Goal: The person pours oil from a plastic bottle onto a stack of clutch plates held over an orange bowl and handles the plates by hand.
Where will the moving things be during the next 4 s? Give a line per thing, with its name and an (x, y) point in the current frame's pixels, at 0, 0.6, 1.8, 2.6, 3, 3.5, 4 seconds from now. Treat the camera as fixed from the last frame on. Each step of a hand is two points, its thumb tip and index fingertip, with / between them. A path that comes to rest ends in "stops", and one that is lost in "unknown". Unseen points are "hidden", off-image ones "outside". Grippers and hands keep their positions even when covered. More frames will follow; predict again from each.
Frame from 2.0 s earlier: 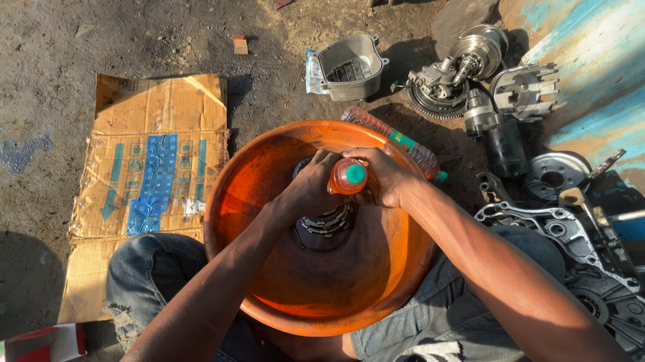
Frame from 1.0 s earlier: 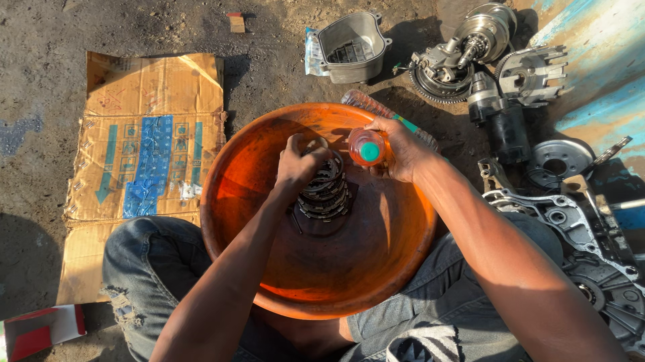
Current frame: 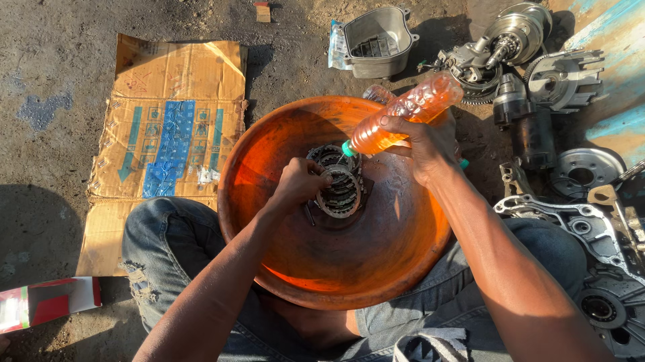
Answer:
plastic oil bottle with green cap: (405, 114) (384, 137) (391, 143) (390, 140) stops
right hand: (386, 122)/(403, 101) (364, 145)/(381, 120) (370, 150)/(386, 128) (370, 149)/(383, 129) (371, 144)/(386, 128) (369, 147)/(384, 127) (370, 146)/(388, 121)

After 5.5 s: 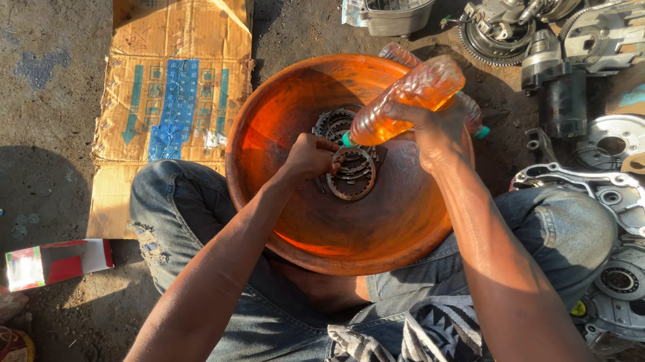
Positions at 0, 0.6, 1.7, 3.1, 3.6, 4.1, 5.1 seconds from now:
ring-shaped clutch plate: (351, 173) (346, 173) (347, 167) stops
left hand: (340, 163)/(339, 153) (334, 162)/(337, 152) (330, 162)/(337, 148) (322, 146)/(323, 148) (326, 143)/(326, 142) (327, 146)/(331, 150) (329, 154)/(332, 152)
right hand: (388, 109)/(401, 91) (389, 106)/(406, 86) (382, 110)/(403, 73) (386, 104)/(407, 76) (386, 104)/(401, 81) (379, 109)/(398, 72) (374, 110)/(393, 77)

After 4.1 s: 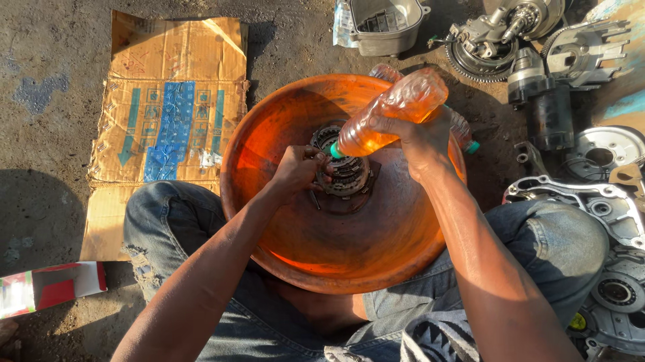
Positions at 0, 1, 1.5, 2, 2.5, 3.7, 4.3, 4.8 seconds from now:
left hand: (323, 158)/(327, 162) (325, 167)/(328, 165) (324, 163)/(326, 158) (323, 164)/(330, 147) (323, 154)/(326, 152) (325, 153)/(328, 165) (325, 156)/(328, 162) (326, 158)/(330, 159)

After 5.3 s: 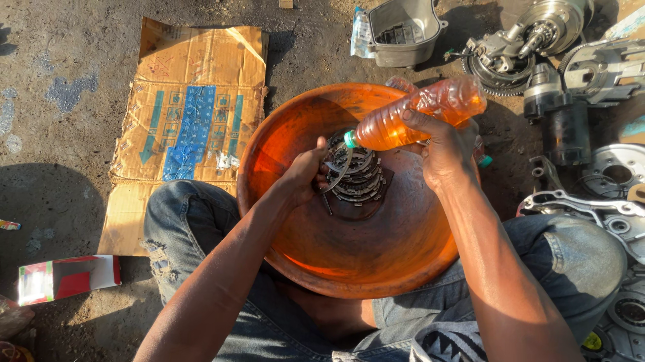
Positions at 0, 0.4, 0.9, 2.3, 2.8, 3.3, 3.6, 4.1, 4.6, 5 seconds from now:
plastic oil bottle with green cap: (418, 114) (411, 118) (414, 116) (407, 121) (404, 123) (406, 119) (407, 118) (407, 117) (403, 122) (400, 124)
ring-shaped clutch plate: (336, 168) (326, 169) (353, 181) (351, 185) (357, 185) (345, 186) (353, 177) (357, 175) (351, 187) (351, 187)
left hand: (323, 135)/(329, 157) (310, 123)/(341, 157) (331, 149)/(348, 159) (339, 173)/(345, 172) (343, 174)/(346, 163) (339, 159)/(341, 164) (342, 164)/(341, 160) (338, 172)/(334, 173) (339, 173)/(335, 172) (328, 183)/(340, 170)
right hand: (408, 115)/(420, 95) (403, 118)/(418, 100) (401, 116)/(416, 99) (384, 127)/(406, 97) (383, 132)/(401, 91) (385, 128)/(401, 92) (389, 127)/(402, 92) (384, 125)/(404, 90) (380, 131)/(399, 87) (383, 131)/(401, 95)

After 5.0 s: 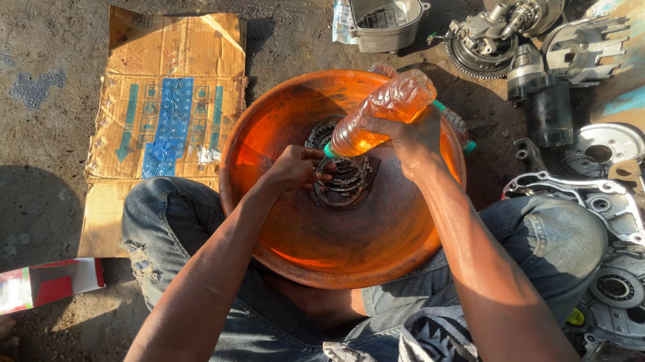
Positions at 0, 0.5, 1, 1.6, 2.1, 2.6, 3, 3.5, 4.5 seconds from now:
ring-shaped clutch plate: (338, 180) (342, 178) (323, 183) (338, 178) (339, 175) (340, 171) (341, 182) (345, 176) (343, 166)
left hand: (313, 177)/(326, 162) (327, 168)/(332, 165) (326, 155)/(323, 170) (322, 157)/(323, 163) (321, 160)/(322, 153) (323, 168)/(331, 146) (326, 160)/(326, 165) (330, 169)/(328, 160) (326, 172)/(326, 164)
right hand: (365, 122)/(383, 85) (364, 125)/(382, 75) (365, 121)/(383, 94) (373, 121)/(391, 91) (369, 121)/(390, 94) (367, 120)/(387, 95) (374, 119)/(392, 97) (368, 126)/(384, 103) (366, 126)/(381, 102)

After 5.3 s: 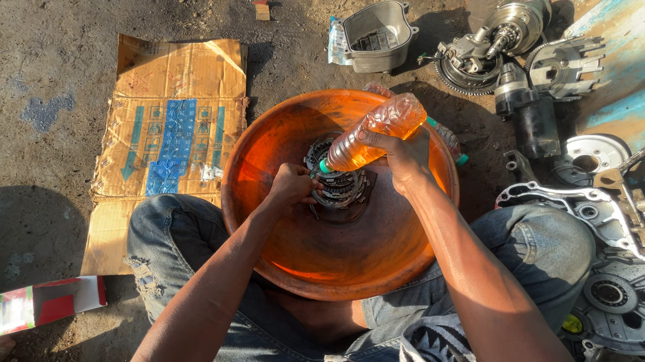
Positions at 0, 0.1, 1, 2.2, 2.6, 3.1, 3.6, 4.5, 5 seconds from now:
ring-shaped clutch plate: (336, 183) (336, 181) (312, 187) (314, 188) (328, 186) (329, 192) (320, 192) (322, 191) (325, 190)
left hand: (317, 178)/(316, 181) (318, 179)/(317, 180) (319, 161)/(309, 178) (307, 157)/(311, 174) (310, 169)/(311, 165) (314, 177)/(314, 170) (314, 176)/(315, 170) (306, 173)/(318, 165) (302, 174)/(316, 163)

